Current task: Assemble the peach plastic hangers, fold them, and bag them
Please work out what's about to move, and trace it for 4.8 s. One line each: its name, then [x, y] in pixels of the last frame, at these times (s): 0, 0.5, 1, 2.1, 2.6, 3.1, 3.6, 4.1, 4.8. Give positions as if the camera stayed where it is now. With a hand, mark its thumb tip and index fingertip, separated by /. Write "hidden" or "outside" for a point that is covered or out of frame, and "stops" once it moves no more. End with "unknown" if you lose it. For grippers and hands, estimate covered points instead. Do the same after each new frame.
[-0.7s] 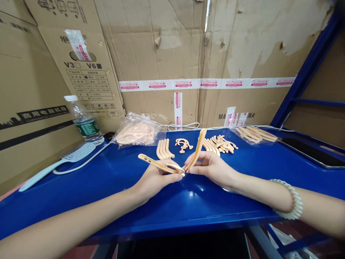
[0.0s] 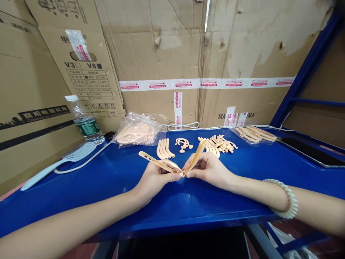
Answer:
peach plastic hanger with hook: [166, 166] [178, 166] [178, 163] [186, 161] [184, 165] [184, 158] [183, 160] [186, 157] [186, 156]
peach plastic hanger arm: [196, 158] [195, 153] [202, 160] [204, 167] [202, 169] [202, 162] [201, 165] [203, 162] [205, 162]
left hand: [183, 177]/[179, 174] [186, 172]/[179, 169] [176, 161]/[168, 161] [159, 172]/[155, 173] [152, 175]/[149, 177] [156, 165]/[153, 167] [151, 168]/[149, 170] [160, 165]/[156, 165] [161, 152]/[163, 152]
right hand: [184, 180]/[185, 172] [183, 176]/[186, 167] [203, 168]/[199, 161] [222, 170]/[220, 169] [219, 168]/[217, 169] [218, 163]/[217, 164] [217, 165]/[216, 167] [220, 162]/[221, 162] [172, 150]/[174, 146]

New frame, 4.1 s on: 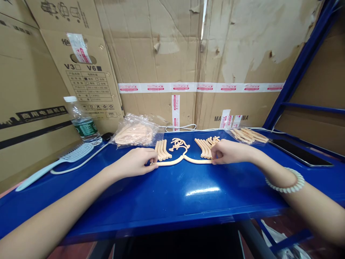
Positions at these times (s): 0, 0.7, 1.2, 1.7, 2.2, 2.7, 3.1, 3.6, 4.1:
left hand: [158, 165]/[154, 165] [158, 152]/[160, 153] [154, 147]/[155, 149] [153, 150]/[155, 151] [151, 153]/[154, 154] [152, 153]/[155, 154] [152, 153]/[153, 157] [153, 165]/[149, 165] [155, 163]/[151, 165]
right hand: [215, 162]/[216, 162] [170, 151]/[171, 146] [181, 131]/[181, 132] [204, 122]/[202, 125] [209, 118]/[205, 118] [209, 117]/[204, 117] [208, 127]/[205, 127] [216, 164]/[215, 162] [215, 159]/[214, 159]

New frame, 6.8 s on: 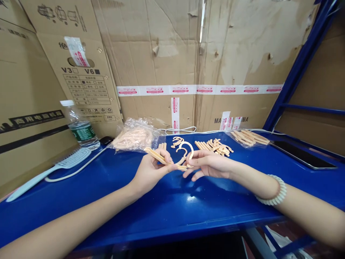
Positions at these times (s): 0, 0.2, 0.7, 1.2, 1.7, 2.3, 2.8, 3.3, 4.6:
peach plastic hanger arm: [163, 160] [164, 161] [164, 165] [165, 166] [163, 166] [163, 162] [162, 164] [159, 164] [161, 170]
left hand: [178, 165]/[168, 164] [178, 167]/[169, 167] [178, 168]/[171, 172] [179, 167]/[171, 173] [178, 167]/[171, 173] [180, 168]/[170, 171] [181, 168]/[172, 171] [181, 169]/[172, 171] [185, 176]/[173, 181]
right hand: [187, 163]/[188, 164] [187, 165]/[187, 166] [185, 169]/[188, 166] [185, 169]/[188, 167] [186, 169]/[190, 166] [181, 173]/[188, 171] [179, 168]/[188, 167] [183, 164]/[186, 163] [179, 173]/[187, 169]

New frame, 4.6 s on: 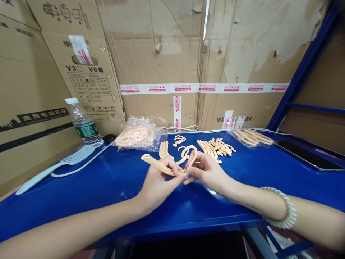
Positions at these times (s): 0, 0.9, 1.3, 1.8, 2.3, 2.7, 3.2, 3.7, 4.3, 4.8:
peach plastic hanger hook: [192, 153] [184, 147] [184, 148] [184, 148] [176, 150] [174, 163] [174, 164] [177, 148] [191, 139] [191, 155]
peach plastic hanger arm: [162, 168] [159, 155] [161, 156] [160, 156] [158, 158] [158, 163] [158, 165] [159, 158] [169, 155] [174, 170]
peach plastic hanger arm: [202, 147] [202, 147] [203, 147] [199, 140] [186, 143] [195, 145] [194, 153] [198, 148] [205, 154] [207, 168]
left hand: [186, 174]/[174, 178] [181, 163]/[172, 161] [181, 163]/[173, 160] [184, 166]/[178, 161] [184, 167]/[179, 163] [184, 171]/[181, 168] [185, 175]/[183, 173] [184, 166]/[180, 163] [161, 155]/[159, 152] [161, 170]/[157, 169]
right hand: [181, 171]/[189, 167] [199, 143]/[195, 142] [203, 158]/[200, 160] [204, 131]/[203, 133] [194, 152]/[191, 140] [188, 163]/[187, 156] [186, 173]/[185, 168] [183, 169]/[187, 161] [214, 155]/[215, 153] [214, 171]/[217, 166]

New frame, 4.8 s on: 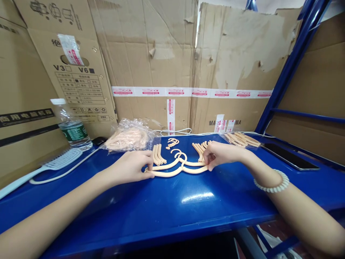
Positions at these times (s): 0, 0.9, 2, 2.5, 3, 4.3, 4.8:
peach plastic hanger hook: [183, 158] [181, 155] [180, 155] stops
left hand: [153, 174]/[149, 173] [154, 173]/[154, 170] [152, 170]/[153, 169] [147, 170]/[149, 169] [146, 171]/[147, 168] stops
right hand: [205, 173]/[209, 169] [208, 171]/[206, 164] [207, 169]/[207, 165] [206, 170]/[207, 164] [205, 169]/[206, 163] [208, 167]/[206, 163] [206, 166]/[204, 160]

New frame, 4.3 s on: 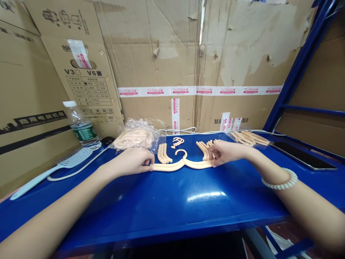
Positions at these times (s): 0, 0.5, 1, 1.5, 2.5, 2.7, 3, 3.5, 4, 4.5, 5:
peach plastic hanger hook: [178, 142] [178, 142] [178, 142] [178, 142] [178, 142] [178, 142] [178, 142] [178, 141] [178, 139] [190, 132] [188, 141]
peach plastic hanger arm: [159, 154] [159, 154] [159, 154] [159, 154] [159, 154] [159, 154] [159, 154] [159, 155] [158, 155] [161, 144] [168, 148]
left hand: [151, 167]/[150, 167] [154, 168]/[151, 165] [157, 164]/[156, 161] [154, 168]/[154, 167] [157, 158]/[162, 160] [157, 160]/[164, 161] [157, 161]/[164, 162] [155, 158]/[164, 162] [157, 160]/[164, 163] [160, 144]/[166, 146] [175, 161]/[169, 148]
right hand: [214, 166]/[212, 161] [212, 164]/[210, 159] [208, 144]/[212, 145] [211, 162]/[211, 160] [208, 151]/[210, 152] [205, 148]/[206, 149] [197, 145]/[195, 144] [183, 144]/[178, 142] [177, 143]/[176, 143] [191, 135]/[190, 132] [192, 151]/[193, 148]

